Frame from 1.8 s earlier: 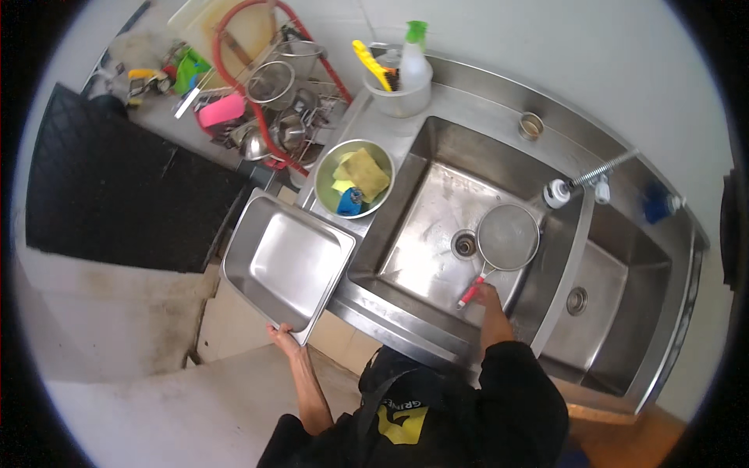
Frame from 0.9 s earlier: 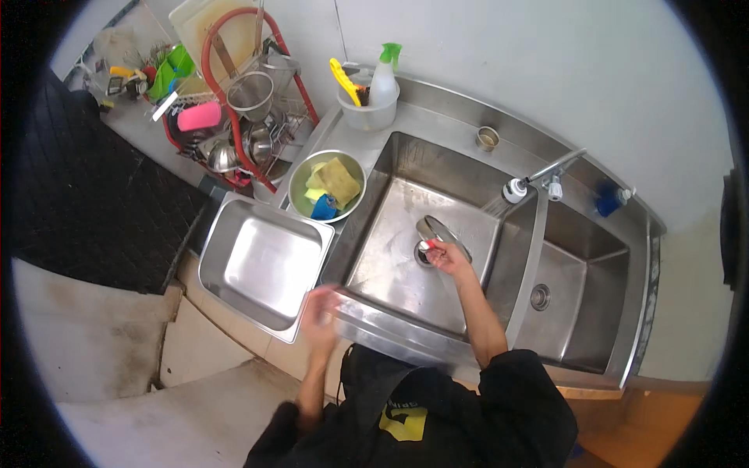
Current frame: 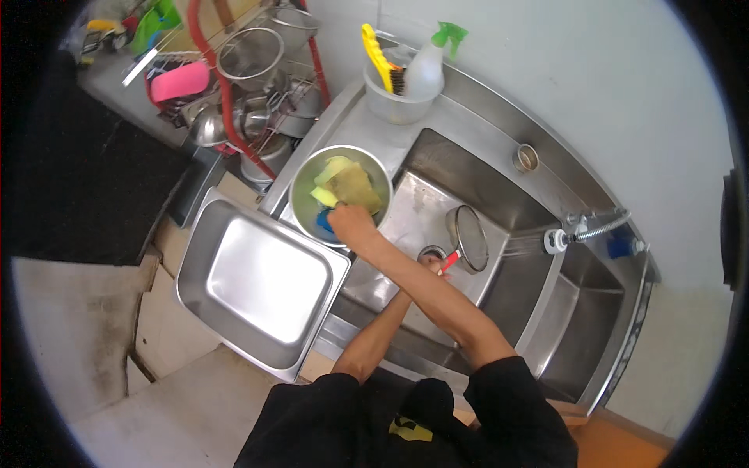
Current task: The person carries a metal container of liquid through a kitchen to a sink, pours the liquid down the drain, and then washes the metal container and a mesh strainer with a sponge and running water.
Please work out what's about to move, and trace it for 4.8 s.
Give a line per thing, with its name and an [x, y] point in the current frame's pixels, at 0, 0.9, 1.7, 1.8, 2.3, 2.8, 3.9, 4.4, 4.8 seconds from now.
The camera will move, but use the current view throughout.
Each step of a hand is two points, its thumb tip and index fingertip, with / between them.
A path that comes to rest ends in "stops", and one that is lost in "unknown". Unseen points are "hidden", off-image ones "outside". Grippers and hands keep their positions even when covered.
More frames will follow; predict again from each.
mesh strainer with red handle: [466, 240] [507, 239] [515, 245] [515, 245] [527, 248] [521, 241] [504, 244] [502, 250] [525, 250]
blue scrubbing sponge: [326, 220] [543, 294] [535, 254] [538, 265] [554, 272] [549, 268] [511, 258] [542, 267] [535, 263]
left hand: [453, 257]/[451, 265] [497, 249]/[503, 253] [483, 227]/[492, 241] [489, 228]/[496, 239] [517, 223]/[513, 239] [512, 220]/[514, 233] [477, 254]/[489, 264] [480, 283]/[478, 281] [490, 268]/[493, 263]
right hand: [348, 222]/[347, 219] [521, 294]/[518, 280] [500, 241]/[502, 237] [507, 249]/[508, 245] [525, 254]/[524, 254] [520, 249]/[523, 245] [491, 256]/[495, 246] [524, 259]/[526, 251] [510, 254]/[515, 245]

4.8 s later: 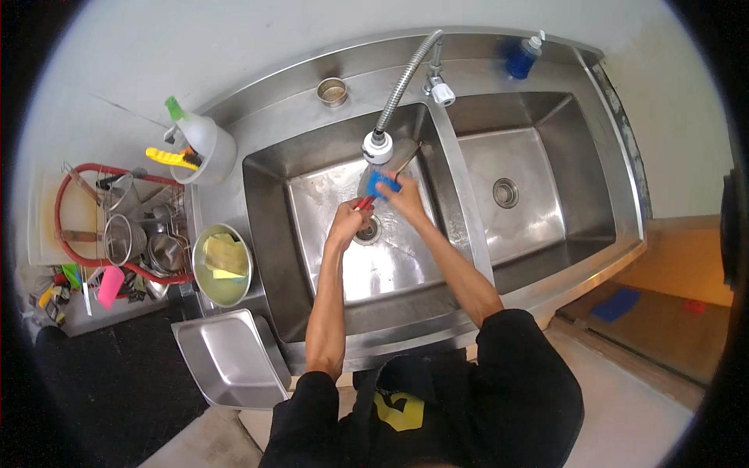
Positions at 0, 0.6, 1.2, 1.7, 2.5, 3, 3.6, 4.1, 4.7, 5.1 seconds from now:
mesh strainer with red handle: [390, 168] [390, 162] [380, 164] [381, 177] [381, 178] [373, 200] [377, 211] [362, 187] [343, 187] [348, 183]
blue scrubbing sponge: [383, 184] [373, 200] [362, 196] [355, 211] [423, 229] [398, 213] [404, 172] [396, 181] [383, 231] [389, 217]
left hand: [368, 215]/[372, 207] [357, 204]/[360, 190] [357, 205]/[361, 193] [330, 205]/[358, 206] [369, 217]/[365, 232] [362, 249]/[366, 265] [353, 273]/[361, 289] [340, 266]/[351, 280] [336, 271]/[349, 285] [340, 275]/[349, 289]
right hand: [377, 186]/[380, 172] [368, 196]/[377, 189] [364, 194]/[363, 178] [353, 212]/[351, 199] [425, 224]/[428, 220] [399, 215]/[399, 197] [405, 170]/[405, 156] [394, 186]/[389, 171] [383, 231]/[376, 215] [384, 223]/[378, 207]

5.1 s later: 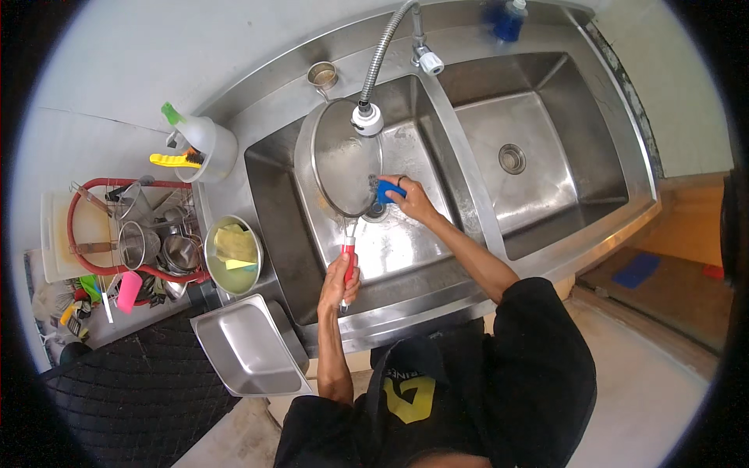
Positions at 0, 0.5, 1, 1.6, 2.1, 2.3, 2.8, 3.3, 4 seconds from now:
mesh strainer with red handle: [342, 163] [346, 164] [342, 162] [331, 170] [323, 188] [323, 195] [366, 193] [390, 182] [364, 179]
blue scrubbing sponge: [389, 192] [379, 203] [376, 202] [373, 214] [371, 187] [372, 196] [408, 158] [361, 182] [378, 182]
left hand: [344, 253]/[354, 266] [349, 256]/[357, 270] [347, 253]/[355, 267] [339, 259]/[352, 271] [326, 267]/[342, 278] [324, 271]/[338, 281] [337, 263]/[347, 278] [365, 244]/[375, 263] [365, 244]/[372, 265]
right hand: [384, 198]/[376, 183] [377, 203]/[368, 188] [373, 202]/[364, 190] [371, 218]/[360, 203] [379, 188]/[366, 179] [380, 191]/[368, 181] [407, 159]/[411, 142] [359, 180]/[359, 167] [368, 180]/[363, 172]

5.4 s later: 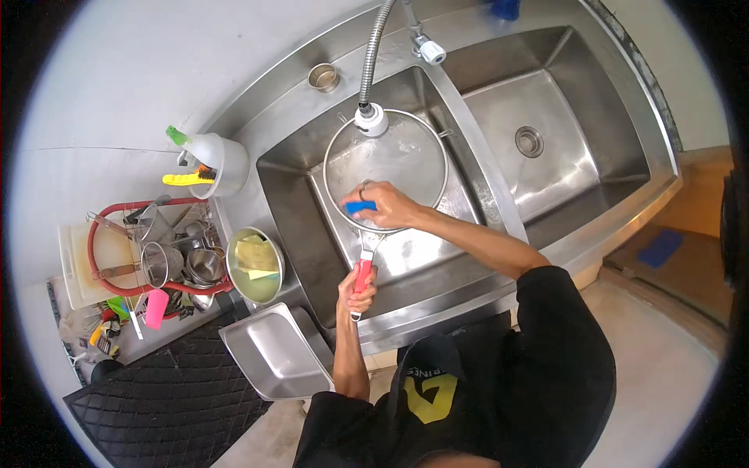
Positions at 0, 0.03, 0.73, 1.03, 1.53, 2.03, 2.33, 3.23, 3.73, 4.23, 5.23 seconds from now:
mesh strainer with red handle: [385, 173] [384, 174] [394, 178] [392, 178] [397, 180] [396, 179] [397, 177] [386, 159] [352, 181] [380, 162] [401, 139]
blue scrubbing sponge: [360, 207] [360, 199] [361, 219] [363, 222] [353, 199] [345, 190] [343, 167] [458, 171] [396, 188] [265, 266] [271, 280]
left hand: [356, 263]/[365, 281] [355, 263]/[364, 281] [360, 265]/[369, 284] [360, 266]/[368, 285] [360, 264]/[370, 284] [361, 264]/[370, 285] [359, 260]/[368, 281] [389, 165]/[396, 172] [379, 155]/[391, 148] [409, 216]/[419, 209] [407, 209]/[402, 225]
right hand: [353, 213]/[341, 199] [354, 206]/[342, 191] [354, 223]/[341, 209] [358, 229]/[345, 216] [349, 216]/[337, 201] [343, 195]/[334, 182] [340, 180]/[331, 166] [446, 173]/[448, 156] [387, 201]/[373, 169] [271, 277]/[258, 274] [484, 185]/[473, 176]

